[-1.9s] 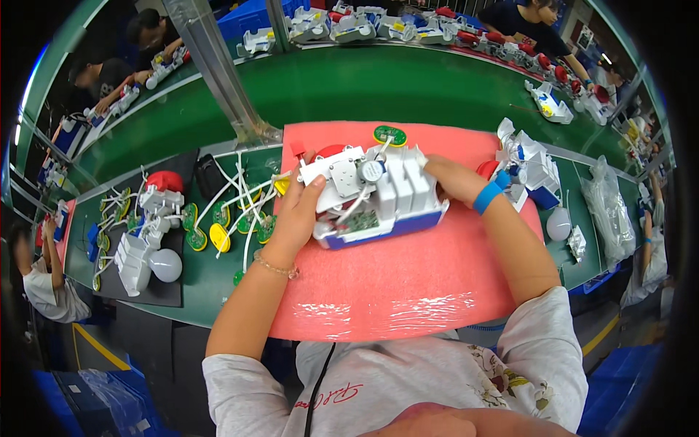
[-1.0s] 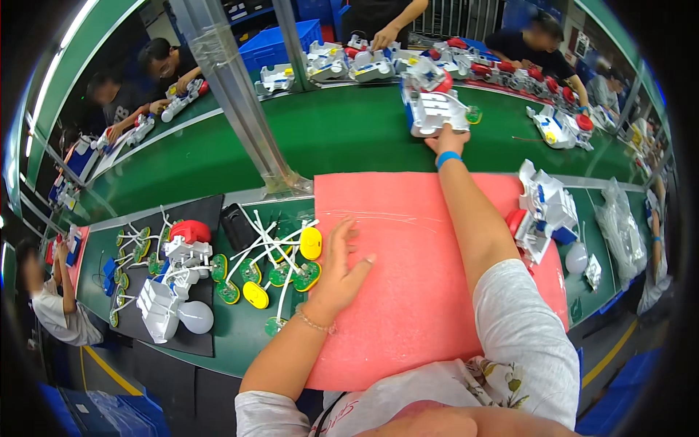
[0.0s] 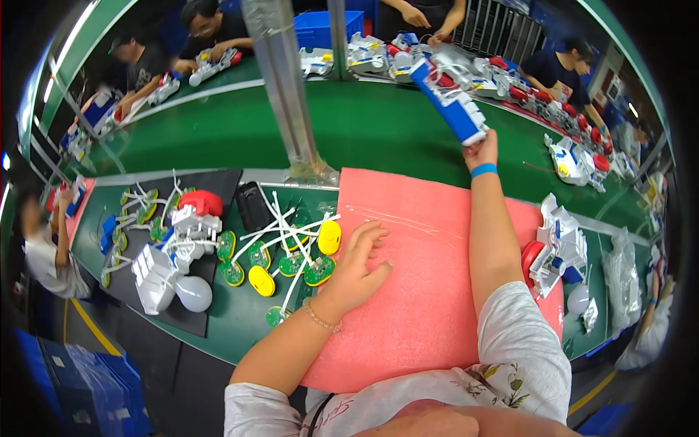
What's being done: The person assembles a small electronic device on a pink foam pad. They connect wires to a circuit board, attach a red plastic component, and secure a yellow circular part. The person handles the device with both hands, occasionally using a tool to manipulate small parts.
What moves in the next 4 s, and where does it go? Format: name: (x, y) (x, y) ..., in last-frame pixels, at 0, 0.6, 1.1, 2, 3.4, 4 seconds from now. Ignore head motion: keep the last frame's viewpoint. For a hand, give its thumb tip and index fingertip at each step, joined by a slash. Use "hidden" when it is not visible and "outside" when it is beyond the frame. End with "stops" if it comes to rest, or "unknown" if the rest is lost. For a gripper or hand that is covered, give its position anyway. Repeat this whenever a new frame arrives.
white and blue toy assembly: (450, 98) (467, 67) (617, 149) (648, 281) (653, 278) (653, 278)
left hand: (386, 265)/(387, 233) (393, 266)/(392, 235) (375, 254)/(380, 226) (368, 263)/(375, 239) (424, 254)/(432, 231) (532, 287)/(531, 230)
right hand: (487, 126)/(477, 126) (512, 104)/(500, 102) (644, 203)/(634, 199) (644, 310)/(640, 310) (583, 308)/(589, 290) (578, 250)/(565, 255)

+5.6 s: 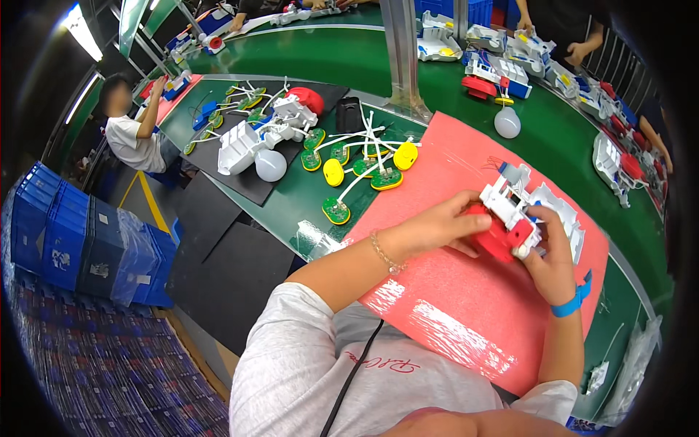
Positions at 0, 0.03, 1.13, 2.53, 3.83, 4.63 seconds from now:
white and blue housing with circuit board: (552, 216) (552, 218) (543, 228) (525, 232) (516, 224) (506, 223)
red wheel on white gearbox: (502, 222) (501, 223) (470, 184) (471, 185) (473, 199) (475, 199)
left hand: (486, 219)/(487, 197) (489, 231)/(487, 198) (454, 188)/(456, 160) (458, 192)/(460, 166) (464, 220)/(461, 188) (463, 217)/(465, 189)
right hand: (516, 246)/(530, 209) (515, 247)/(529, 214) (522, 270)/(519, 260) (515, 242)/(507, 239) (512, 249)/(508, 243) (513, 250)/(509, 246)

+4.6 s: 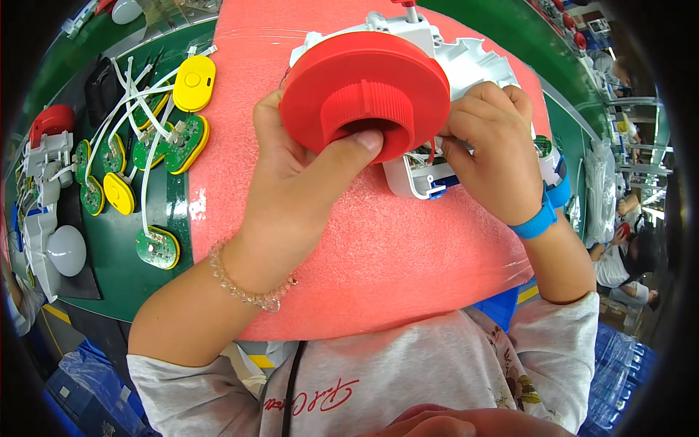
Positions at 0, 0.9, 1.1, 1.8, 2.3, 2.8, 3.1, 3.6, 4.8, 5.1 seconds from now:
white and blue housing with circuit board: (459, 115) (465, 109) (464, 107) (471, 127) (465, 126) (458, 126) (458, 126) (458, 126) (458, 126) (463, 110)
red wheel on white gearbox: (366, 87) (357, 89) (356, 91) (359, 103) (364, 106) (373, 116) (376, 113) (348, 99) (334, 89) (340, 91)
white toy assembly with red wheel and bulb: outside outside outside outside outside outside outside outside (570, 128) (570, 128)
left hand: (358, 131)/(332, 75) (361, 133)/(314, 85) (364, 134)/(311, 89) (370, 149)/(315, 101) (375, 154)/(317, 107) (379, 164)/(327, 122) (383, 163)/(331, 122) (353, 138)/(306, 97) (331, 132)/(321, 79) (344, 142)/(298, 78)
right hand: (453, 137)/(447, 134) (439, 131)/(442, 135) (433, 125)/(438, 125) (428, 150)/(419, 115) (434, 143)/(428, 119) outside outside outside (536, 143)/(537, 119) (440, 134)/(428, 127)

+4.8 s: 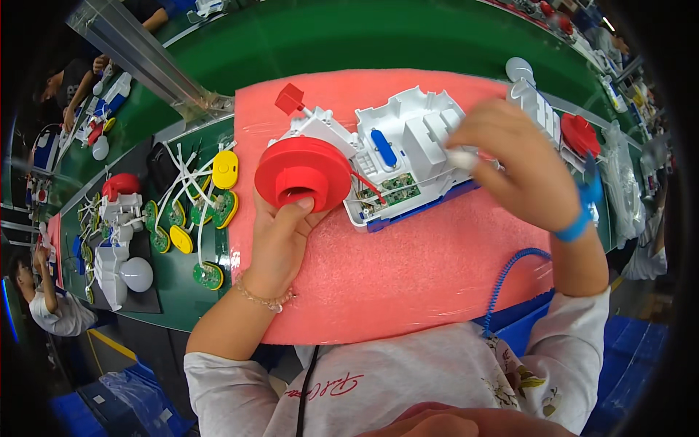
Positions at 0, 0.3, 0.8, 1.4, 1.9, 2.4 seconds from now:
red wheel on white gearbox: (306, 167) (313, 167) (314, 165) (323, 173) stops
left hand: (305, 197)/(300, 160) (317, 201)/(289, 161) (313, 202)/(290, 160) (333, 210)/(294, 174) (332, 208)/(294, 173) (330, 206)/(294, 166)
right hand: (469, 164)/(461, 143) (399, 179)/(394, 175) (387, 176)/(391, 176) (408, 180)/(404, 176) stops

